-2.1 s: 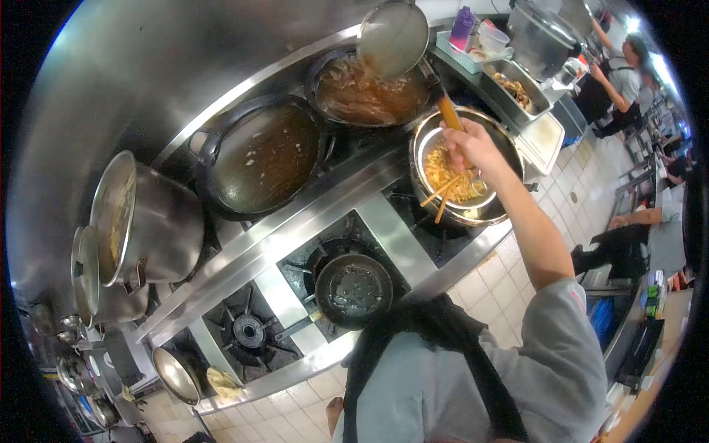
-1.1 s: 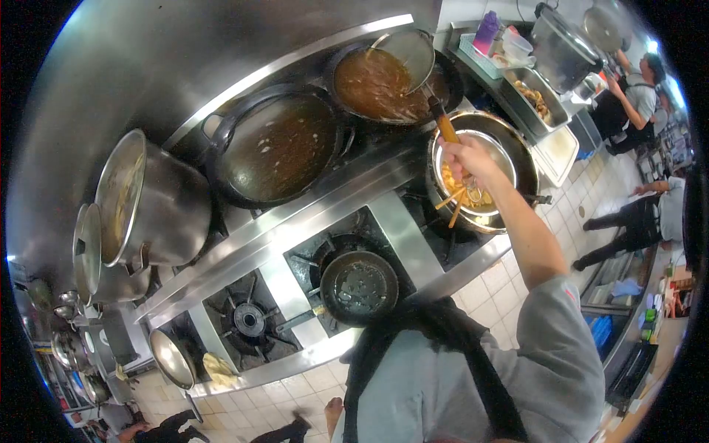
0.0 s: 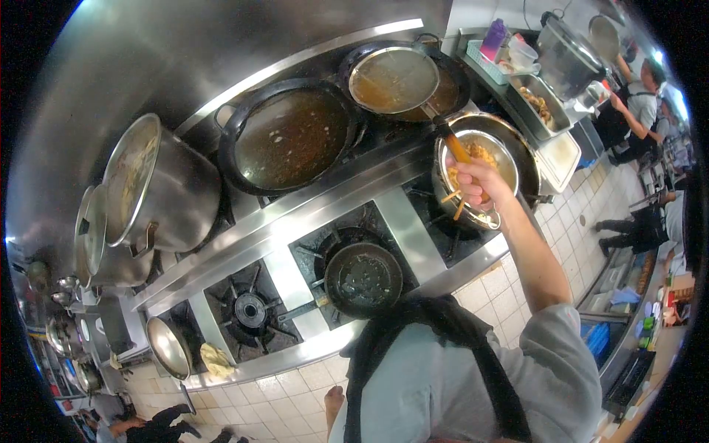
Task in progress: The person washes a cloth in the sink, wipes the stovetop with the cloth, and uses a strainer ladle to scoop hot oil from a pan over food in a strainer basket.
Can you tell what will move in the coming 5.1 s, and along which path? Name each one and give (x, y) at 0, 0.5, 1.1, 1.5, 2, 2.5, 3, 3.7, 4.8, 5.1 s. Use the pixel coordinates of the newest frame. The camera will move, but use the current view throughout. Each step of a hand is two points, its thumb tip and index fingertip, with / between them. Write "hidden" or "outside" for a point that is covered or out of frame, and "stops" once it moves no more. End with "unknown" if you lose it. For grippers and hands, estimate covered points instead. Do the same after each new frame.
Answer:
mesh strainer ladle with wooden handle: (404, 90) (420, 83) (443, 91) (516, 114) (526, 149) (530, 145) (507, 151) (537, 150) (446, 82) (429, 91)
left hand: (341, 391)/(342, 393) (335, 386)/(339, 390) (323, 385)/(325, 388) (313, 377)/(313, 380) (304, 376)/(303, 378) (302, 378)/(301, 380) (300, 375)/(299, 377) (302, 377)/(301, 376) (328, 393)/(333, 396) (326, 391)/(329, 394)
right hand: (460, 165)/(450, 163) (470, 167)/(458, 163) (473, 181)/(465, 173) (506, 243)/(501, 230) (511, 283)/(516, 269) (503, 281)/(514, 265) (498, 281)/(508, 265) (507, 273)/(507, 261) (486, 159)/(483, 160) (476, 166)/(470, 167)

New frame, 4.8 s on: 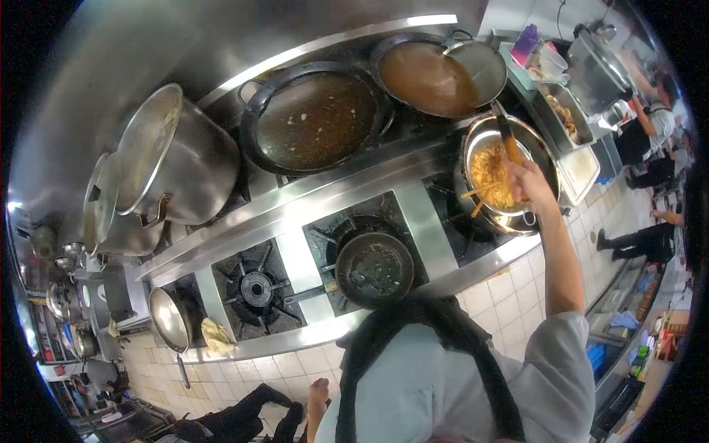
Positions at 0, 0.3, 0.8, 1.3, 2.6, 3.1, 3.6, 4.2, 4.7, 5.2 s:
mesh strainer ladle with wooden handle: (480, 81) (462, 88) (429, 81) (430, 63) (330, 93) (307, 130) (271, 141) (264, 128) (331, 84) (284, 119)
left hand: (325, 379)/(329, 383) (322, 377)/(326, 380) (323, 378)/(326, 383) (327, 382)/(330, 387) (309, 389)/(311, 389) (310, 382)/(312, 380) (306, 384)/(311, 386) stops
right hand: (511, 163)/(508, 164) (502, 169)/(495, 169) (476, 158)/(467, 156) (470, 143)/(461, 139) (395, 182)/(398, 177) (381, 213)/(382, 207) (341, 220)/(339, 214) (334, 210)/(331, 204) (376, 180)/(379, 171) (340, 201)/(343, 195)

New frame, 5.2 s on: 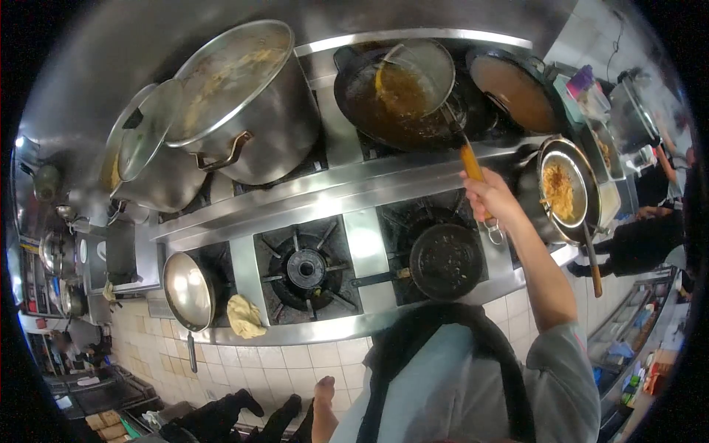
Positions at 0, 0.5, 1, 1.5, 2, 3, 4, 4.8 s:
mesh strainer ladle with wooden handle: (423, 89) (404, 99) (395, 111) (398, 104) (468, 70) (441, 116) (441, 67) (457, 102)
right hand: (468, 181)/(465, 177) (466, 197)/(456, 190) (471, 188)/(459, 184) (478, 186)/(465, 177) (506, 171)/(503, 163) (505, 209)/(496, 204) (483, 170)/(476, 162) (509, 200)/(503, 195)

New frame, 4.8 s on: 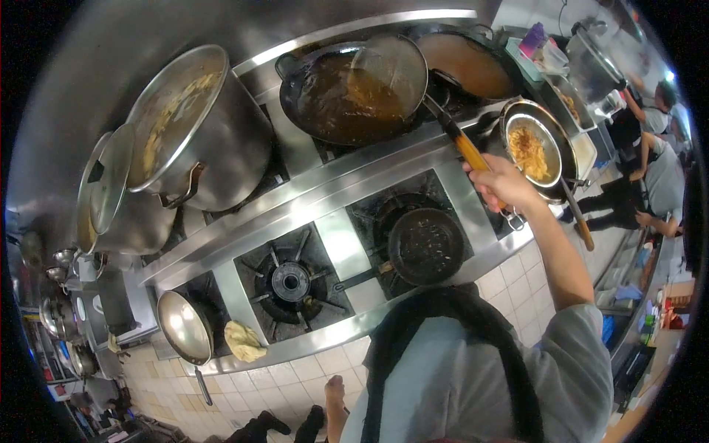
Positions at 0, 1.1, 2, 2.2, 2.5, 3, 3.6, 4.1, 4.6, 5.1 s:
mesh strainer ladle with wooden handle: (399, 85) (345, 86) (583, 108) (600, 134) (576, 149) (581, 144) (589, 127) (584, 134) (588, 101) (445, 25)
left hand: (341, 376)/(342, 376) (341, 382)/(345, 383) (341, 329)/(341, 334) (364, 301)/(362, 306) (377, 291)/(375, 294) (377, 289)/(375, 292) (391, 280)/(388, 282) (387, 283)/(384, 285) (376, 287)/(375, 289) (344, 364)/(344, 366)
right hand: (473, 174)/(467, 170) (423, 173)/(412, 169) (564, 236)/(560, 219) (564, 248)/(564, 235) (552, 256)/(558, 243) (548, 251)/(554, 245) (551, 247)/(559, 236) (548, 246)/(555, 236) (558, 208)/(551, 193) (482, 160)/(479, 145)

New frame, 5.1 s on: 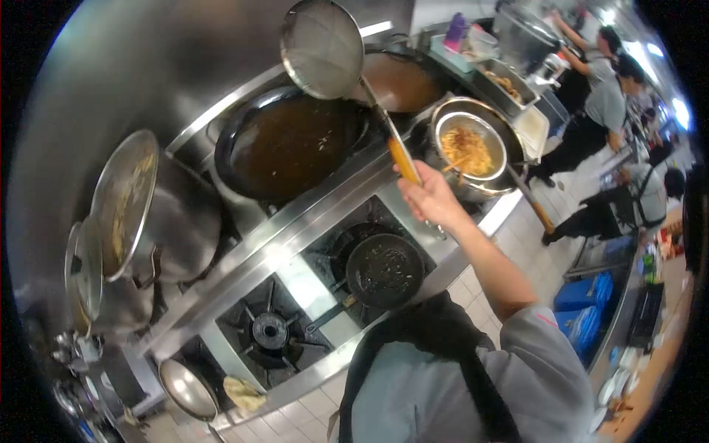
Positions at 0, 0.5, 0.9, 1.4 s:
mesh strainer ladle with wooden handle: (332, 61) (317, 101) (289, 142) (266, 161)
left hand: (342, 395)/(343, 395) (344, 410)/(347, 410) (347, 416)/(350, 414) (352, 415)/(355, 414)
right hand: (400, 184)/(395, 169) (381, 183)/(379, 175) (365, 214)/(361, 208) (355, 230)/(349, 224)

